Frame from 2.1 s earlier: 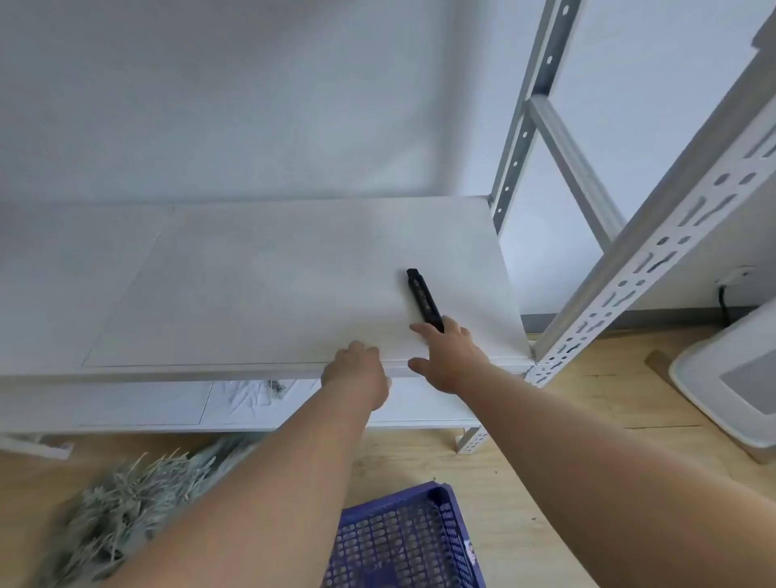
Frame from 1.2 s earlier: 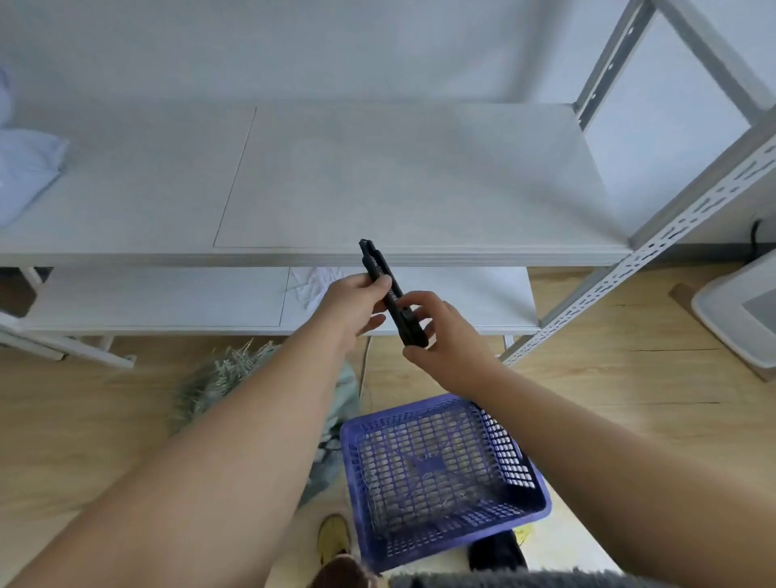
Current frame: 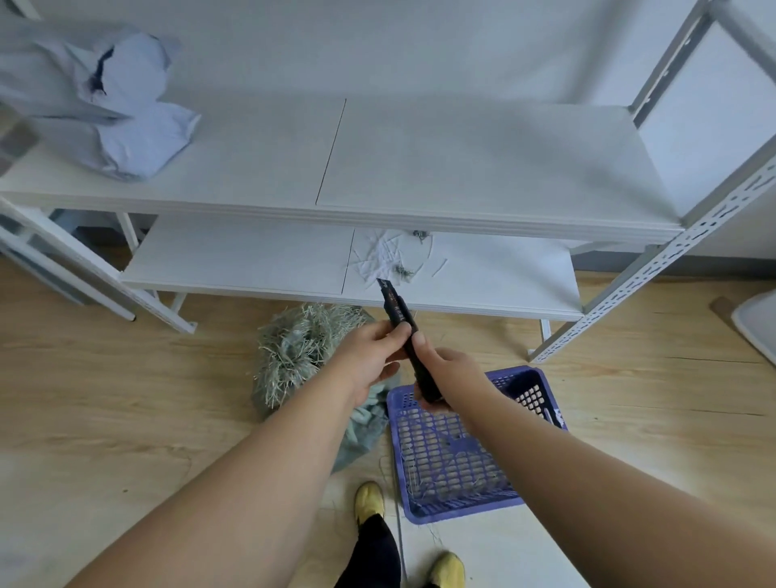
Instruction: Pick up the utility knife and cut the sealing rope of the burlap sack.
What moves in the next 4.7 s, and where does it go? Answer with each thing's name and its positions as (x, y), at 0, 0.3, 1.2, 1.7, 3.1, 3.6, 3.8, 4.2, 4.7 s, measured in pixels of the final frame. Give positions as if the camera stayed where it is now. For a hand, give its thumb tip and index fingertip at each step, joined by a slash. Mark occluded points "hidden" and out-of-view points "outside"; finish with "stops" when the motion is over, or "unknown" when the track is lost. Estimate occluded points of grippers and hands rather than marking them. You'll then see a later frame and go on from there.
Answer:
black utility knife: (411, 343) (399, 403) (360, 397) (350, 379) (347, 366) (343, 370) (345, 376) (352, 379) (346, 376)
green woven sack: (318, 378) (318, 378) (318, 378) (327, 390) (317, 406) (322, 409) (324, 413) stops
left hand: (409, 327)/(415, 329) (383, 379)/(392, 383) (305, 403)/(315, 369) (336, 374)/(329, 344) (327, 387)/(312, 368) (329, 383)/(322, 376) (332, 385)/(325, 373) (340, 395)/(333, 379) (324, 389)/(325, 385)
right hand: (413, 334)/(408, 366) (398, 395)/(392, 411) (350, 391)/(357, 402) (340, 386)/(345, 389) (333, 368)/(334, 365) (330, 377)/(331, 377) (333, 381)/(333, 380) (339, 384)/(336, 383) (332, 385)/(333, 380)

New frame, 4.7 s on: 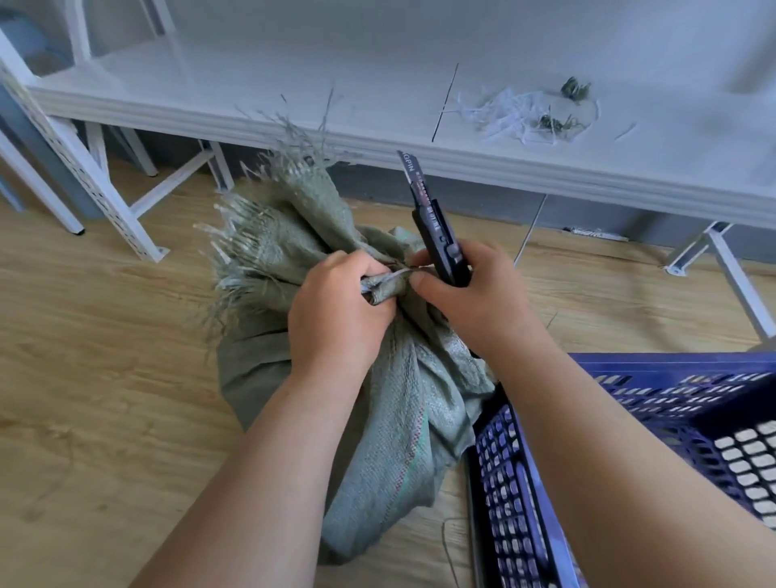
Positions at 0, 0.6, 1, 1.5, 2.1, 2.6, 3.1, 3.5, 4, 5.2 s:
black utility knife: (450, 261) (431, 287) (431, 285) (428, 287) (422, 284) stops
white zip tie: (388, 278) (379, 266) (378, 263) (378, 264) (376, 266) (374, 267) (377, 266) (374, 264) (371, 264) (366, 262)
left hand: (387, 287)/(391, 276) (376, 282)/(375, 265) (376, 281)/(373, 261) (374, 282)/(372, 261) (376, 283)/(378, 262) (373, 282)/(375, 260) (378, 280)/(381, 262) (375, 277)/(378, 259) (368, 278)/(372, 259) (363, 277)/(369, 258)
right hand: (413, 275)/(418, 261) (419, 282)/(420, 272) (438, 285)/(424, 259) (437, 286)/(428, 267) (429, 285)/(422, 269) (435, 291)/(429, 273) (434, 291)/(426, 266) (426, 286)/(422, 265) (426, 288)/(421, 267) (429, 293)/(419, 273)

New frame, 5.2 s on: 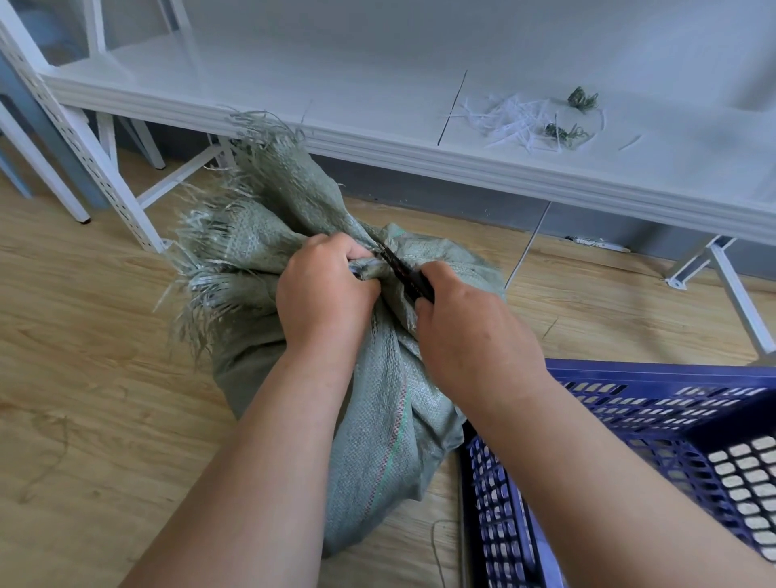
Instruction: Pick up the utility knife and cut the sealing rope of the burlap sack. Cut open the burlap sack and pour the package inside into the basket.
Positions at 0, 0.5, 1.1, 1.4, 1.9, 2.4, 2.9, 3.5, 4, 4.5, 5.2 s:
black utility knife: (417, 286) (415, 283) (451, 255) (443, 268) (481, 231) (568, 169) (552, 161) (533, 252) (538, 236) outside (767, 187)
green woven sack: (361, 358) (361, 357) (362, 354) (364, 354) (367, 355) (395, 306) stops
white zip tie: (366, 259) (367, 260) (382, 254) (399, 253) (419, 208) hidden hidden hidden hidden hidden hidden
left hand: (363, 274)/(370, 256) (366, 276)/(375, 258) (377, 271)/(379, 253) (400, 280)/(394, 231) (391, 217)/(381, 200) (475, 161)/(470, 131) (508, 166)/(501, 151) (502, 312)/(523, 312) (514, 284)/(529, 284) outside/(762, 224) (764, 180)/(750, 189)
right hand: (427, 292)/(418, 272) (426, 287)/(418, 268) (396, 244)/(423, 241) (407, 252)/(411, 260) (447, 208)/(448, 211) (537, 146)/(544, 143) (522, 134)/(529, 148) (529, 227)/(501, 236) (528, 247)/(496, 261) (773, 215)/(746, 233) (741, 233)/(735, 226)

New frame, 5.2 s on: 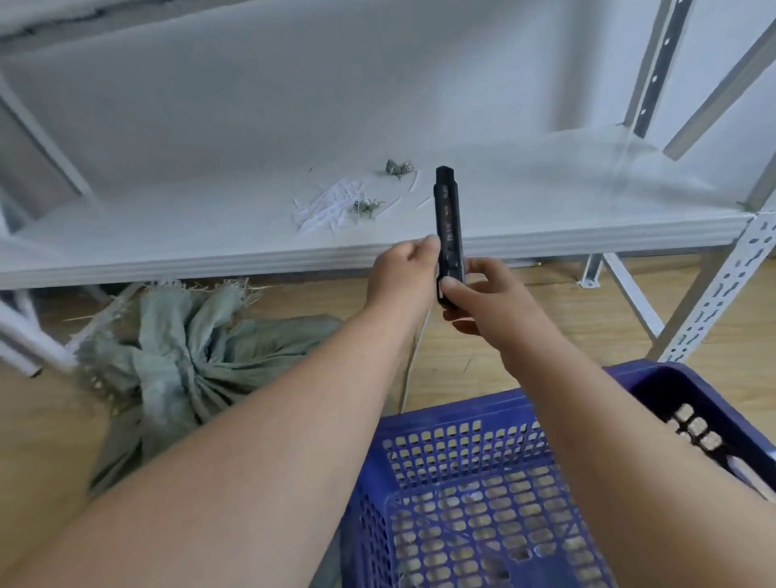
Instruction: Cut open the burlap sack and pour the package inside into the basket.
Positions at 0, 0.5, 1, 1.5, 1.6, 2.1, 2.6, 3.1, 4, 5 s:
black utility knife: (449, 239) (256, 368) (181, 340) (276, 363) (330, 392) outside (447, 474) (419, 496) (434, 517) (448, 431)
green woven sack: (206, 394) (206, 394) (207, 467) (248, 425) (271, 443) (298, 451) (293, 449) (292, 489) (281, 517) (322, 560)
left hand: (436, 236)/(443, 242) (249, 355)/(258, 356) (102, 368)/(128, 385) (138, 355)/(139, 309) (228, 411)/(198, 322) (406, 482)/(440, 454) (385, 489)/(408, 471) (296, 493)/(309, 432) (357, 566)/(370, 499) (303, 451)/(324, 413)
right hand: (443, 281)/(448, 273) (230, 377)/(243, 384) (143, 340)/(155, 338) (229, 333)/(259, 337) (287, 352)/(314, 357) (497, 517)/(496, 534) (426, 482)/(429, 466) (402, 497)/(412, 465) (393, 481)/(413, 487) (440, 446)/(433, 415)

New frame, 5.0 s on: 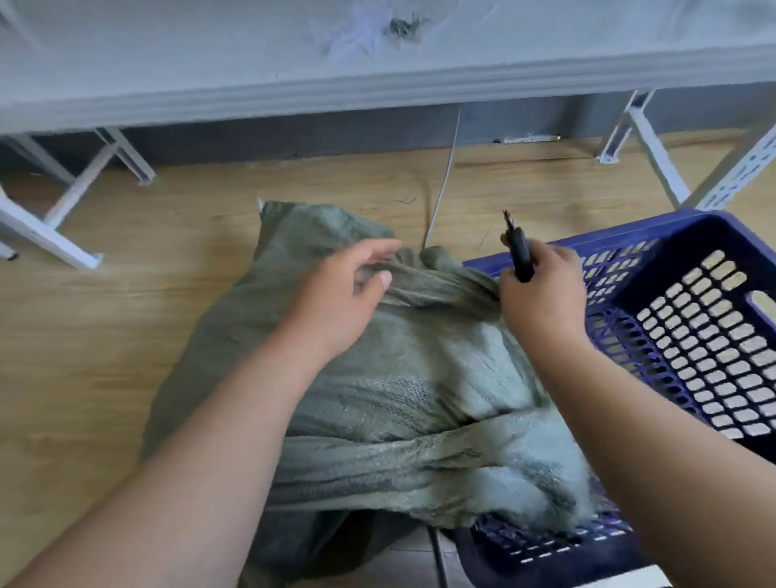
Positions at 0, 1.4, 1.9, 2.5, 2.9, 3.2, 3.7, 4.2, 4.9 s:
black utility knife: (521, 258) (397, 295) (508, 328) hidden hidden hidden hidden hidden hidden
green woven sack: (376, 388) (278, 382) (256, 400) hidden hidden hidden hidden hidden hidden
left hand: (385, 273)/(402, 238) (168, 204)/(190, 201) (160, 292)/(260, 238) outside unknown
right hand: (514, 271)/(503, 246) (376, 325)/(370, 310) (470, 351)/(458, 354) unknown

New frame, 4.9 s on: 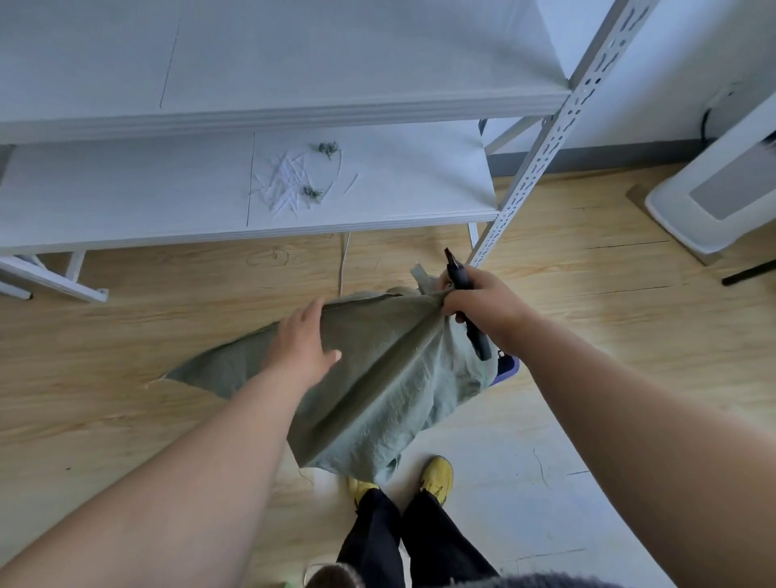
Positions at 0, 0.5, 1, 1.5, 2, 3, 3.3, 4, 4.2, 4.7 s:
black utility knife: (468, 303) (467, 243) (453, 297) (500, 264) (525, 258) (447, 273) (464, 277) (498, 277) (502, 278) (491, 270)
green woven sack: (370, 376) (367, 369) (366, 386) (399, 392) (441, 399) (418, 370) (425, 367) (450, 361) (446, 362) (448, 349)
left hand: (338, 349)/(322, 296) (329, 302)/(334, 300) (322, 310)/(328, 308) (358, 325)/(362, 324) (386, 336)/(389, 331) (346, 337)/(346, 335) (356, 328)/(356, 324) (381, 311)/(376, 314) (377, 312)/(374, 317) (376, 292)/(370, 285)
right hand: (450, 310)/(442, 296) (464, 258)/(463, 253) (445, 298)/(457, 295) (496, 289)/(498, 284) (537, 277)/(517, 260) (444, 285)/(453, 284) (460, 285)/(467, 284) (493, 283)/(490, 284) (493, 284)/(488, 286) (480, 280)/(468, 268)

